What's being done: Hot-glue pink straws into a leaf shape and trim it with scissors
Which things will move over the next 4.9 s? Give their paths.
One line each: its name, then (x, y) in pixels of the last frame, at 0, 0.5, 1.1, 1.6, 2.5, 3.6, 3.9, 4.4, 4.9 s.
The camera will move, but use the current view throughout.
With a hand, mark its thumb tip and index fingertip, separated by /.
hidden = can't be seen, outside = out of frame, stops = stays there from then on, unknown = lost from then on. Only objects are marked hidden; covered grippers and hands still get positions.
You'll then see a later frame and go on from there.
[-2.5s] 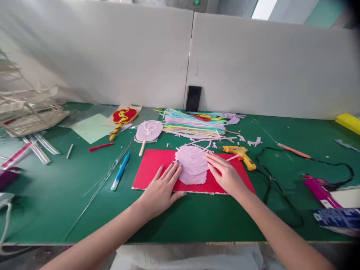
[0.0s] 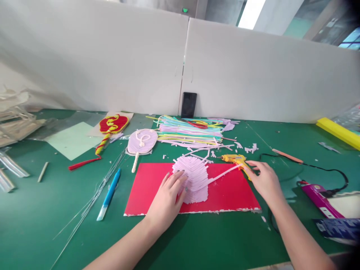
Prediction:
red and yellow scissors: (196, 124) (196, 124) (196, 124) (196, 124) (193, 124) (201, 166) (221, 167) (222, 164) (223, 161)
left hand: (184, 188)/(190, 177) (184, 186)/(190, 177) (179, 185)/(186, 180) (181, 188)/(189, 184) (186, 193)/(195, 186) (185, 177)/(183, 180) (202, 177)/(199, 184) (174, 163)/(178, 160) (175, 159)/(171, 155)
right hand: (246, 166)/(246, 163) (280, 182)/(275, 178) (259, 181)/(255, 178) (223, 152)/(221, 153) (195, 125)/(197, 122) (223, 184)/(218, 187) (224, 181)/(221, 177) (215, 173)/(213, 167) (214, 166)/(215, 163)

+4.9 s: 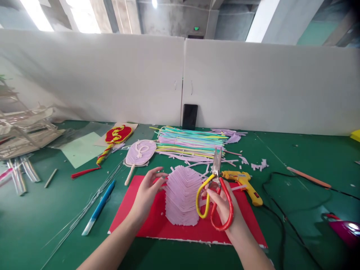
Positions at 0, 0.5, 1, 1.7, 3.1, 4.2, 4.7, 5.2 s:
pink pipe-cleaner leaf: (183, 195) (187, 194) (166, 167) (172, 141) (191, 156) (193, 160) (191, 159) (180, 178)
red and yellow scissors: (217, 182) (223, 182) (206, 189) (211, 191) (221, 190) (222, 193) (219, 188) (224, 187)
long pink pipe cleaner: (235, 188) (218, 164) (200, 141) (236, 115) (252, 142) (249, 147) hidden hidden
left hand: (165, 176)/(164, 170) (179, 190)/(181, 181) (161, 176)/(156, 174) (168, 150)/(164, 146) (187, 162)/(186, 155) (189, 164)/(188, 158) (188, 163)/(185, 159) (176, 180)/(173, 175)
right hand: (206, 187)/(210, 183) (213, 185)/(216, 177) (198, 196)/(207, 187) (202, 197)/(202, 196) (215, 191)/(209, 195) (215, 190)/(213, 203) (214, 189)/(212, 202) (215, 187)/(216, 199)

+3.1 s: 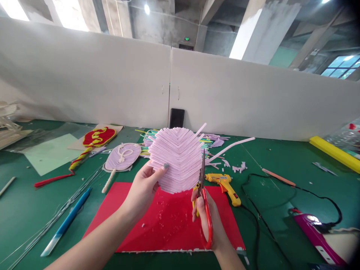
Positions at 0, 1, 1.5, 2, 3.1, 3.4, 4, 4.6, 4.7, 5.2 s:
pink pipe-cleaner leaf: (176, 160) (178, 164) (176, 163) (165, 182) (171, 203) stops
long pink pipe cleaner: (229, 146) (227, 151) hidden hidden (181, 166) stops
left hand: (169, 165)/(169, 159) (171, 168)/(171, 162) (170, 167)/(169, 163) (158, 185)/(156, 180) (146, 188)/(151, 177) (145, 189)/(151, 177) (145, 192)/(151, 178) (146, 192)/(152, 178) (145, 191)/(152, 177) (146, 188)/(152, 176)
right hand: (197, 194)/(192, 199) (197, 194)/(196, 207) (195, 193)/(195, 206) (197, 191)/(198, 202) (198, 180)/(203, 184) (181, 133)/(183, 132) (177, 135)/(179, 133) (176, 136)/(178, 134) (176, 135)/(178, 133) (198, 161)/(200, 162)

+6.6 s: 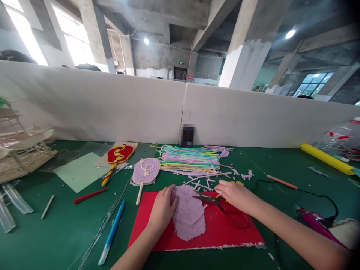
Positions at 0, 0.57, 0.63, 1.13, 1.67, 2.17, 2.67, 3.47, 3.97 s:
red and yellow scissors: (220, 203) (213, 206) stops
left hand: (174, 198)/(175, 187) (180, 197)/(182, 187) (185, 194)/(189, 186) (188, 175)/(188, 175) (182, 174)/(186, 184) stops
right hand: (219, 189)/(217, 193) (227, 191)/(220, 190) (227, 186)/(218, 185) (194, 176)/(187, 171) (195, 139)/(195, 139) (191, 144)/(191, 143) (191, 145)/(192, 145) (192, 136)/(192, 134) (192, 132)/(192, 132)

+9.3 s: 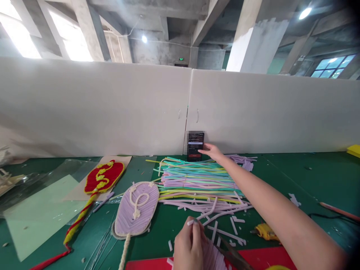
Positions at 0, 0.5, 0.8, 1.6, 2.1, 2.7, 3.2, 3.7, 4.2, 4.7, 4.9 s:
long pink pipe cleaner: (221, 214) (222, 214) (228, 221) outside (232, 260) (226, 244) (222, 234) (222, 243) (221, 241) (221, 240) (221, 238)
left hand: (193, 219)/(202, 234) (193, 219)/(202, 235) (195, 221)/(203, 235) outside outside unknown
right hand: (199, 145)/(198, 143) (203, 146)/(202, 144) (214, 161)/(212, 160) outside/(235, 262) outside/(235, 242) (246, 190)/(240, 196) (204, 152)/(204, 149) (198, 153)/(197, 151) (198, 153)/(197, 151) (198, 147)/(197, 145) (199, 144)/(198, 142)

